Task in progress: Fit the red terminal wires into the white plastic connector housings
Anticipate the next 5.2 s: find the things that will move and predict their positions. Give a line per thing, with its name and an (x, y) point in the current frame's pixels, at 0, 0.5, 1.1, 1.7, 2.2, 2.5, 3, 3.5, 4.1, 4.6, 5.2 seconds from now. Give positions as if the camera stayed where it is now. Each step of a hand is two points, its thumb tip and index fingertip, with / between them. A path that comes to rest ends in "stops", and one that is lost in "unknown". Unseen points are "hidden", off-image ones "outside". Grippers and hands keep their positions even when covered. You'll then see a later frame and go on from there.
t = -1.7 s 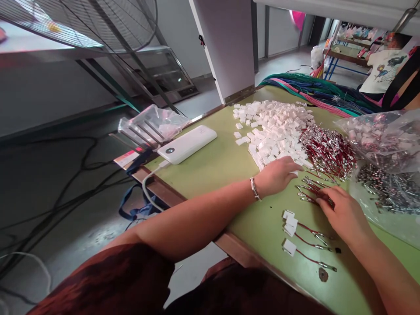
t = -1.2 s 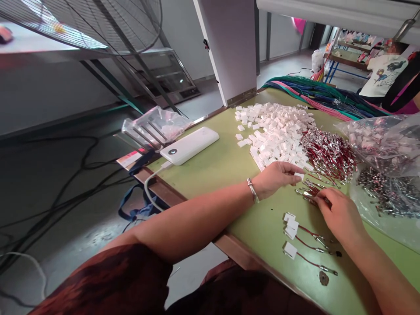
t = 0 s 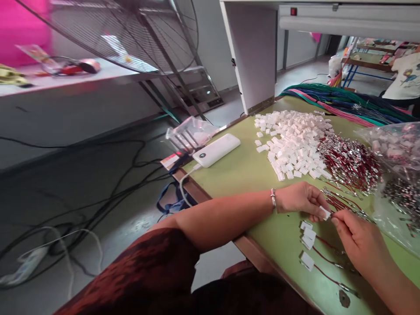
white connector housing: (325, 214) (337, 225) (313, 239) (311, 256) stops
red terminal wire: (335, 217) (341, 225) (328, 244) (335, 257) (335, 257) (335, 257) (335, 257) (335, 257) (335, 257) (335, 257) hidden
white connector housing: hidden hidden hidden hidden (321, 186) (326, 197) (331, 204) (336, 213) (335, 226) (319, 241) (319, 241)
red terminal wire: hidden hidden hidden hidden hidden (341, 217) (346, 215) (349, 218) (347, 231) (338, 262) (338, 262)
red terminal wire: hidden hidden hidden hidden hidden hidden hidden hidden hidden (348, 219) (337, 226)
left hand: (251, 224)/(250, 215) (246, 223)/(247, 218) (227, 171)/(223, 172) (222, 180)/(225, 178) (234, 185)/(235, 182) (241, 190)/(244, 191) (248, 196)/(246, 196) (253, 207)/(245, 203) (253, 224)/(244, 218) (239, 190)/(238, 187) (236, 182)/(234, 179)
right hand: (257, 221)/(257, 230) (254, 224)/(255, 234) (246, 227)/(246, 236) (261, 210)/(260, 214) (255, 215)/(256, 220) (255, 216)/(257, 220) (259, 214)/(259, 220) (259, 214)/(258, 222) (252, 222)/(252, 234) (263, 215)/(264, 219) (261, 226)/(265, 232)

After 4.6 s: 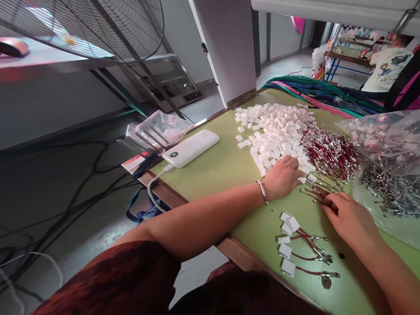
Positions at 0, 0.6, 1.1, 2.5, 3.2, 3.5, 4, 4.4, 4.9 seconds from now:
white connector housing: hidden (296, 169) (307, 186) (310, 211) (305, 219) stops
red terminal wire: (320, 201) (310, 209) (324, 203) (320, 215) (322, 236) stops
white connector housing: hidden hidden hidden hidden (298, 175) (301, 175) (302, 181) (305, 184) (312, 193)
red terminal wire: hidden hidden hidden hidden (332, 208) (333, 200) (328, 224) (327, 210) (331, 203)
left hand: (224, 183)/(223, 180) (220, 175)/(219, 172) (228, 188)/(229, 187) (234, 212)/(233, 209) (219, 178)/(222, 177) (224, 181)/(225, 178) (224, 186)/(228, 182) (226, 191)/(231, 184) (229, 201)/(236, 189)
right hand: (247, 205)/(248, 209) (245, 215)/(249, 221) (246, 205)/(246, 211) (233, 212)/(241, 226) (252, 205)/(249, 208) (250, 200)/(248, 206) (249, 213)/(252, 216) (245, 206)/(246, 212) (246, 204)/(247, 211)

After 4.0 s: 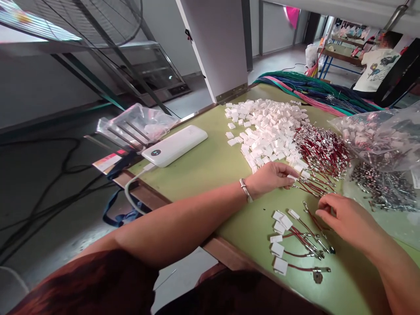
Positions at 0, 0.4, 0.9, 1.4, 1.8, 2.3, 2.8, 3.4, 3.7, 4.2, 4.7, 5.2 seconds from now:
white connector housing: (292, 179) (295, 181) (301, 190) (301, 195) (301, 204) (313, 232) (313, 232) (313, 232) (313, 232) (313, 232) (313, 232) hidden
red terminal wire: (315, 219) (314, 206) (317, 198) (314, 198) (309, 208) (324, 250) (324, 250) (324, 250) (324, 250) (324, 250) (324, 250) hidden
white connector housing: hidden hidden hidden hidden hidden hidden (318, 177) (316, 188) (318, 189) (322, 194) (311, 201) (287, 219)
red terminal wire: hidden hidden hidden hidden hidden hidden (322, 211) (323, 198) (324, 197) (328, 199) (321, 208) (300, 233)
left hand: (217, 184)/(220, 180) (219, 189)/(224, 182) (222, 199)/(229, 186) (224, 205)/(229, 193) (225, 210)/(234, 200) (230, 174)/(231, 173) (223, 174)/(230, 173) (232, 185)/(234, 185) (233, 188)/(232, 185) (237, 192)/(230, 190) (221, 168)/(221, 168) (214, 167)/(218, 169)
right hand: (241, 210)/(244, 213) (237, 204)/(238, 209) (238, 202)/(239, 209) (242, 201)/(244, 214) (232, 206)/(233, 216) (245, 219)/(243, 227) (242, 208)/(240, 212) (243, 201)/(242, 209) (245, 201)/(245, 210) (241, 200)/(240, 210) (235, 210)/(239, 223) (248, 194)/(245, 197)

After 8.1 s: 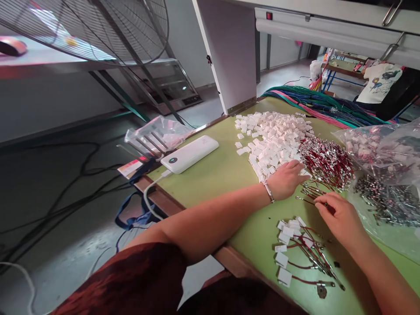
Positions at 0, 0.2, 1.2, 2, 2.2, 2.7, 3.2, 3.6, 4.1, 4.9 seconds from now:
white connector housing: hidden (299, 172) (293, 183) (308, 208) (311, 217) (294, 224) (294, 224) (294, 224) (294, 224) hidden
red terminal wire: (310, 201) (309, 203) (321, 207) (316, 218) (317, 224) (311, 234) (311, 234) (311, 234) (311, 234) hidden
white connector housing: hidden hidden hidden hidden hidden hidden (294, 182) (301, 189) (306, 194) (292, 223)
red terminal wire: hidden hidden hidden hidden hidden (317, 203) (310, 202) (315, 198) (314, 208) (305, 230)
left hand: (220, 181)/(230, 180) (221, 184)/(224, 184) (217, 187)/(220, 185) (233, 210)/(233, 207) (236, 213)/(234, 211) (219, 184)/(225, 185) (220, 185)/(225, 183) (226, 186)/(227, 185) (232, 194)/(232, 190) (216, 172)/(224, 171)
right hand: (238, 207)/(234, 211) (235, 205)/(234, 208) (243, 206)/(243, 218) (233, 215)/(237, 225) (232, 218)/(237, 230) (242, 203)/(240, 204) (237, 203)/(238, 207) (243, 201)/(241, 204) (235, 206)/(241, 219) (233, 216)/(235, 228)

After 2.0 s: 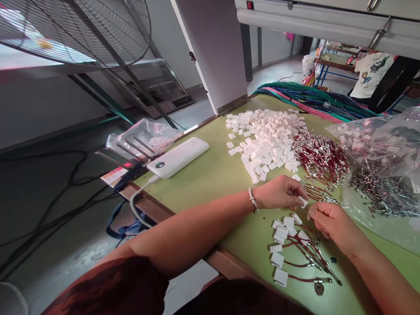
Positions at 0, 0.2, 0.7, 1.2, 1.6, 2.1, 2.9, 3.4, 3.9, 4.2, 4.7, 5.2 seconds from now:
white connector housing: (303, 201) (306, 210) (289, 218) (289, 218) (289, 218) (289, 218) hidden hidden hidden hidden hidden hidden
red terminal wire: (310, 211) (312, 217) (306, 227) (306, 227) (306, 227) (306, 227) hidden hidden hidden hidden hidden hidden
white connector housing: hidden hidden hidden (288, 176) (295, 182) (300, 188) (287, 217) stops
red terminal wire: hidden hidden (312, 195) (305, 195) (310, 190) (309, 200) (301, 223) (302, 226) (302, 226) hidden hidden hidden
white connector housing: hidden hidden hidden hidden hidden hidden hidden (286, 165) (295, 181) (297, 187) (296, 197) (300, 194)
red terminal wire: hidden hidden hidden hidden hidden hidden hidden (306, 191) (307, 196) (307, 199) (305, 208) (307, 200)
left hand: (228, 207)/(229, 204) (231, 210)/(230, 208) (214, 182)/(220, 182) (215, 183)/(220, 180) (221, 183)/(222, 182) (227, 191)/(227, 187) (210, 169)/(218, 168) (212, 173)/(214, 171) (222, 184)/(227, 184) (222, 193)/(229, 191) (224, 202)/(232, 201) (230, 199)/(236, 199)
right hand: (229, 212)/(233, 222) (228, 215)/(234, 226) (238, 199)/(236, 200) (233, 200)/(234, 203) (239, 198)/(237, 200) (230, 203)/(237, 215) (228, 213)/(231, 225) (237, 198)/(236, 202) (238, 201)/(239, 206) (238, 206)/(234, 210) (233, 212)/(240, 226) (233, 204)/(239, 217)

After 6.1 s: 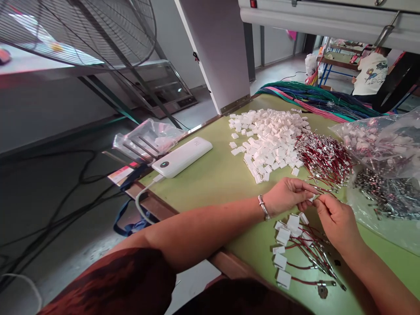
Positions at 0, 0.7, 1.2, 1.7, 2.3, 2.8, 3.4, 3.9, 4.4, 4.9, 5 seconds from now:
white connector housing: (312, 199) (293, 219) (293, 219) (293, 219) (293, 219) (293, 219) (293, 219) hidden hidden hidden hidden
red terminal wire: (320, 200) (310, 228) (310, 228) (310, 228) (310, 228) hidden hidden hidden hidden hidden hidden
white connector housing: hidden (293, 175) (296, 178) (304, 188) (304, 198) (305, 200) (302, 197) (290, 215) stops
red terminal wire: hidden (309, 199) (309, 200) (317, 200) (317, 204) (316, 203) (313, 201) (307, 229) hidden hidden hidden
white connector housing: hidden hidden hidden hidden hidden hidden hidden (262, 170) (276, 170) (287, 174) (287, 176)
red terminal wire: hidden hidden hidden hidden hidden hidden hidden hidden (304, 194) (313, 196) (313, 197)
left hand: (238, 196)/(242, 195) (216, 177)/(218, 175) (220, 183)/(222, 180) (230, 197)/(232, 191) (228, 208)/(230, 199) (232, 211)/(234, 203) (229, 211)/(234, 205) (189, 174)/(179, 174) (205, 170)/(204, 170) (204, 183)/(213, 181) (205, 183)/(217, 180)
right hand: (239, 202)/(238, 211) (236, 203)/(238, 208) (239, 204)/(239, 209) (242, 203)/(242, 210) (243, 205)/(247, 215) (240, 206)/(244, 217) (239, 207)/(239, 215) (237, 204)/(240, 213) (239, 203)/(240, 205) stops

